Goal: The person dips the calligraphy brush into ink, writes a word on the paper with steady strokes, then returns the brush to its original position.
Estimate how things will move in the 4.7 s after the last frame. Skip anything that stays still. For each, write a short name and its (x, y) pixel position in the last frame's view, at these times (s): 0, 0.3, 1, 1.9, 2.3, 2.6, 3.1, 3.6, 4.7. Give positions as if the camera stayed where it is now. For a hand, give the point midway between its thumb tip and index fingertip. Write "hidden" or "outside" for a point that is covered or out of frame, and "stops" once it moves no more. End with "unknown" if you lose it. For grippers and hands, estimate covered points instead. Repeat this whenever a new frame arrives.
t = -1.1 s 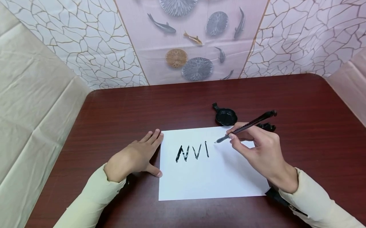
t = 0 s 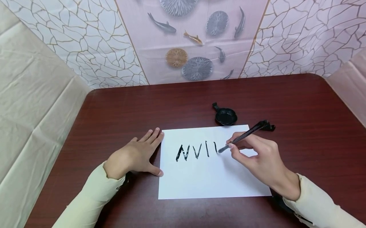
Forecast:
black calligraphy brush: (243, 136) (245, 138) (245, 128) (250, 128) (254, 132) (252, 139) (247, 142) (265, 131) (262, 128)
right hand: (233, 142) (235, 142) (235, 132) (239, 134) (243, 136) (242, 143) (236, 146) (250, 134) (251, 132)

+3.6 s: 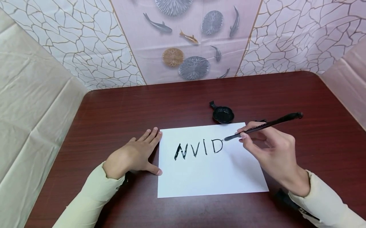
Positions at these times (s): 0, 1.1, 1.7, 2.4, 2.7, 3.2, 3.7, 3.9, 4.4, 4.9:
black calligraphy brush: (261, 127) (258, 125) (256, 133) (270, 125) (270, 121) (269, 119) (266, 127) (264, 134) (269, 126) (267, 122)
right hand: (246, 131) (247, 129) (246, 140) (256, 130) (257, 127) (258, 125) (255, 135) (252, 140) (256, 131) (255, 127)

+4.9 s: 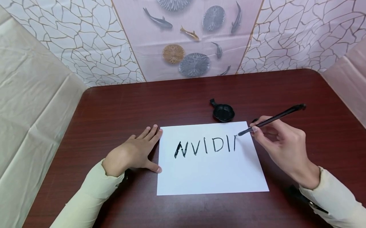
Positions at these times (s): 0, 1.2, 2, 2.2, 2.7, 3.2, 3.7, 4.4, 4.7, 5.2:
black calligraphy brush: (269, 120) (282, 130) (277, 122) (279, 122) (289, 121) (290, 113) (300, 100) (312, 96) (304, 101) (264, 131)
right hand: (256, 126) (266, 133) (262, 128) (265, 127) (271, 125) (269, 119) (272, 109) (287, 100) (278, 103) (261, 124)

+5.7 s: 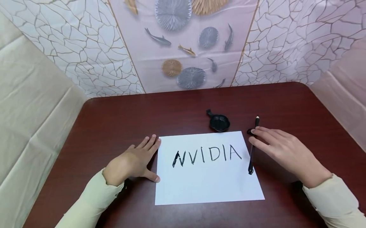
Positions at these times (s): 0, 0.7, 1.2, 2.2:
right hand: (260, 138) (264, 144) (262, 148) (263, 147)

